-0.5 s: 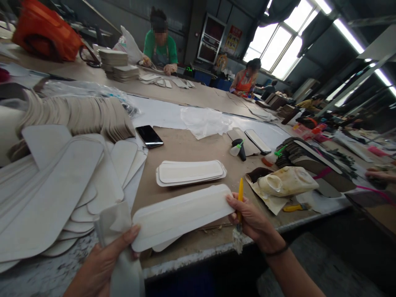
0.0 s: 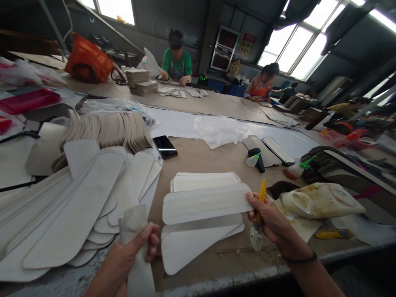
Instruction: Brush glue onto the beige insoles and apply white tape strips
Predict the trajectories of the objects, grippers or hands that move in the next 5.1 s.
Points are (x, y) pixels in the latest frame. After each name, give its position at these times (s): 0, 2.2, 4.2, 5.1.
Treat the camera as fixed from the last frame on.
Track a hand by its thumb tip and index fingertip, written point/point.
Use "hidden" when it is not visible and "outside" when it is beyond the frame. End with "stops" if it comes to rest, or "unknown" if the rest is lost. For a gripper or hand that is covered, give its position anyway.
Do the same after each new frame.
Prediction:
yellow-handled glue brush: (260, 211) (262, 218) (251, 219) (332, 205)
bunch of white tape strips: (137, 246) (149, 231) (157, 252) hidden
beige insole: (207, 203) (205, 210) (204, 189) (204, 189)
left hand: (160, 225)/(160, 230) (162, 213)/(155, 241) (176, 245)/(171, 255) unknown
right hand: (246, 193)/(249, 201) (245, 204)/(247, 211) (253, 206)/(243, 215) (320, 198)/(319, 202)

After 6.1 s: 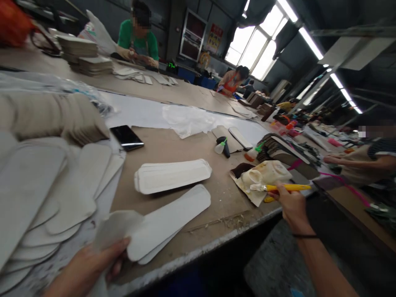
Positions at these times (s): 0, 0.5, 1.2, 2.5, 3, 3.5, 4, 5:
yellow-handled glue brush: (233, 192) (176, 214) (191, 204) (167, 244) (177, 226) (218, 193) (219, 199) (218, 224)
bunch of white tape strips: hidden (96, 281) (99, 267) (100, 264) (97, 278) (105, 254) (78, 275) outside
white tape strip: hidden hidden hidden hidden hidden hidden (122, 227) (203, 251)

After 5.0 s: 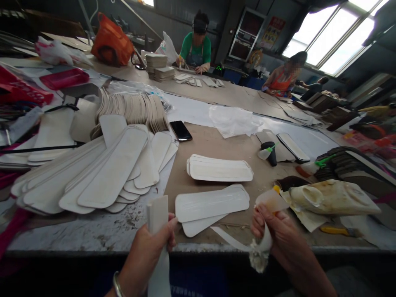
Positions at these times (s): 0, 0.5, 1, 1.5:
yellow-handled glue brush: (267, 227) (213, 209) (194, 201) (191, 202)
bunch of white tape strips: (158, 239) (159, 225) (155, 221) (157, 221)
white tape strip: (247, 245) (219, 229) (209, 220) (208, 222)
left hand: (183, 218)/(178, 224) (182, 211)/(173, 224) (176, 209)/(170, 222) (178, 208)/(173, 219)
right hand: (256, 206)/(257, 219) (200, 220)/(211, 222) (189, 216)/(197, 209) (187, 215)/(190, 209)

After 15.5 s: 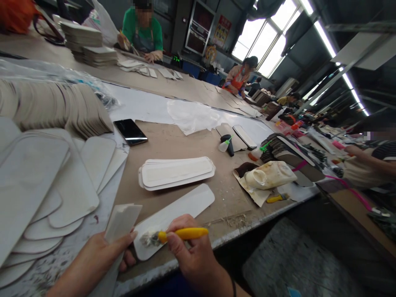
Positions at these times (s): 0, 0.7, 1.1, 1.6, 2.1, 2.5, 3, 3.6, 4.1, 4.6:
yellow-handled glue brush: (175, 236) (222, 202) (194, 216) (227, 199) (158, 238) (160, 242) (179, 225) (203, 214) (160, 216) (167, 217)
bunch of white tape strips: (116, 243) (107, 266) (111, 255) (107, 261) (98, 289) (90, 294) (125, 275) (99, 293) (106, 276) (109, 268)
white tape strip: hidden hidden hidden hidden hidden (131, 224) (152, 223) (197, 236) (184, 230) (178, 231)
left hand: (141, 227)/(129, 260) (142, 228)/(133, 241) (142, 229)/(135, 243) (142, 229)/(136, 237) (146, 256)/(142, 267) (133, 247)/(139, 241) (156, 227)/(151, 217) (129, 244)/(130, 254) (138, 233)/(125, 261) (139, 234)/(126, 267)
right hand: (173, 232)/(168, 235) (216, 200)/(214, 201) (191, 213)/(187, 217) (224, 196)/(221, 198) (127, 245)/(143, 239) (131, 229)/(141, 236) (155, 213)/(158, 221) (186, 225)/(196, 228) (150, 229)/(159, 229) (163, 228)/(170, 226)

